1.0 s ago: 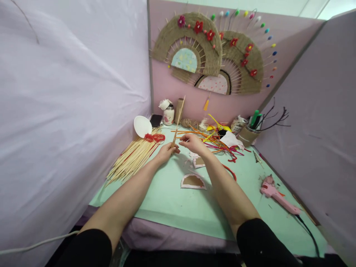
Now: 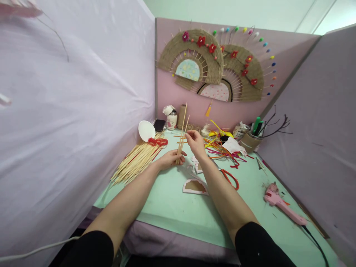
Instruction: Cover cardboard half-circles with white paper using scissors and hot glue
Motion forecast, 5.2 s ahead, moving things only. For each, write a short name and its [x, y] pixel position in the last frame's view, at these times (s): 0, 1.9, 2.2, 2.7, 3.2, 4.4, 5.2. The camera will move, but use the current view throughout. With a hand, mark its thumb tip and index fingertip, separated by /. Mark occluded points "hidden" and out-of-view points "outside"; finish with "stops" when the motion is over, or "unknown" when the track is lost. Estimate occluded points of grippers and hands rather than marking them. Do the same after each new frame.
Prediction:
bunch of short wooden sticks: [179, 152] [173, 147] [174, 146] [169, 145] [167, 142] [161, 142] [161, 143]
left hand: [184, 155]/[185, 155] [178, 151]/[178, 153] [178, 150]/[178, 153] [173, 149]/[174, 151] [166, 147]/[168, 149] [164, 145]/[165, 146] [164, 145]/[166, 145]

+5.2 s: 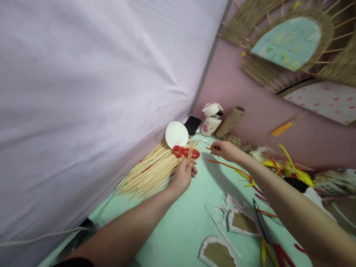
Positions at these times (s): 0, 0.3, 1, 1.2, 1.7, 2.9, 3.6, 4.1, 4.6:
bunch of short wooden sticks: [189, 157] [188, 158] [194, 159] [194, 159] [201, 163] [217, 190] [215, 187] [214, 181] [217, 186]
white paper plate: [177, 135] [177, 135] [177, 135] [180, 127] [220, 156] stops
left hand: [193, 162]/[195, 164] [194, 162]/[194, 166] [197, 167]/[199, 172] [197, 168]/[199, 172] [200, 173]/[203, 178] [202, 193]/[205, 192] [203, 191]/[205, 189] [201, 186]/[204, 185] [202, 188]/[204, 186]
right hand: [211, 152]/[212, 153] [189, 165]/[198, 167] [185, 130]/[187, 127] [193, 122]/[194, 123] [231, 136]/[230, 136] [176, 177]/[167, 165] [176, 168]/[169, 170] [176, 155]/[170, 156] [183, 161]/[178, 164]

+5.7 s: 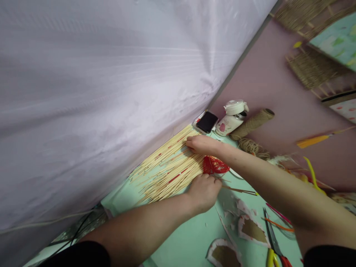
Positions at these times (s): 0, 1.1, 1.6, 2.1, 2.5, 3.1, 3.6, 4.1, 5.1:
bunch of short wooden sticks: [231, 188] [231, 189] [230, 188] [223, 175] [222, 175] [222, 175] [212, 159] [215, 171] [231, 182]
bunch of long bamboo skewers: hidden hidden hidden hidden [270, 74] [194, 123] [298, 98] [248, 160] [273, 171]
left hand: [215, 189]/[216, 187] [216, 188]/[217, 188] [215, 189]/[216, 187] [209, 175]/[210, 176] [208, 177]/[210, 175] [209, 176]/[210, 177] [212, 165]/[215, 170] [221, 172]/[227, 174] [238, 191]/[238, 186]
right hand: [191, 148]/[190, 148] [188, 147]/[189, 147] [188, 145]/[189, 146] [197, 141]/[196, 143] [225, 110]/[221, 112] [197, 126]/[196, 129] [262, 122]/[262, 128] [237, 166]/[238, 166] [249, 180]/[244, 179]

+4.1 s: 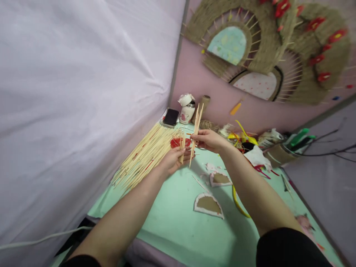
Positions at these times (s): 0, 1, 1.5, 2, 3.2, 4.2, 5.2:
bunch of short wooden sticks: [182, 150] [192, 151] [193, 152] [190, 153] [190, 154] [184, 149] [182, 144]
bunch of long bamboo skewers: [196, 132] [209, 133] [208, 137] [208, 138] [208, 140] [199, 135] [187, 142]
left hand: [186, 149]/[190, 148] [196, 154]/[198, 153] [197, 155]/[199, 154] [194, 154]/[197, 154] [197, 155]/[198, 155] [189, 148]/[188, 152] [188, 148]/[185, 152]
right hand: [190, 138]/[193, 139] [199, 144]/[198, 145] [199, 145]/[200, 149] [199, 145]/[200, 148] [198, 144]/[199, 145] [197, 145]/[192, 147] [246, 158]/[247, 136]

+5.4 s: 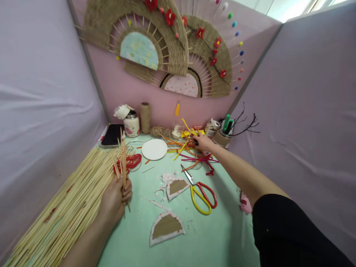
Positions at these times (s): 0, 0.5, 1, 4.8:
bunch of colorful pipe cleaners: [190, 144] [217, 121] [195, 150] [195, 147]
black yarn ball: [196, 141] [230, 122] hidden [222, 161]
right hand: [194, 148]/[192, 138] [223, 127]/[223, 119] [212, 159]/[206, 152] [202, 131]/[203, 132]

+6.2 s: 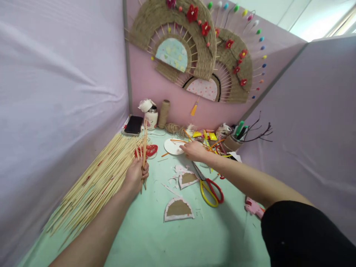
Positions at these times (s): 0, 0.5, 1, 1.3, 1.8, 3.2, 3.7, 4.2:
white paper plate: [175, 146] [204, 139] [200, 140] [208, 141] stops
bunch of long bamboo skewers: [145, 151] [143, 150] [140, 147] [139, 148] [137, 148] [134, 147] [140, 146] [145, 146]
bunch of colorful pipe cleaners: [210, 147] [213, 153] [215, 161] stops
few short stick pieces: hidden hidden hidden hidden hidden [163, 158] [276, 185] [250, 169]
left hand: [145, 158]/[144, 161] [143, 156]/[142, 161] [140, 156]/[140, 160] [139, 156]/[139, 160] [139, 156]/[137, 159] [137, 155]/[136, 158] unknown
right hand: [187, 153]/[184, 148] [211, 144]/[212, 144] [201, 146]/[201, 146] [189, 155]/[188, 155] [187, 155]/[186, 153] [167, 163]/[166, 159] [279, 197]/[282, 203] [240, 176]/[236, 180]

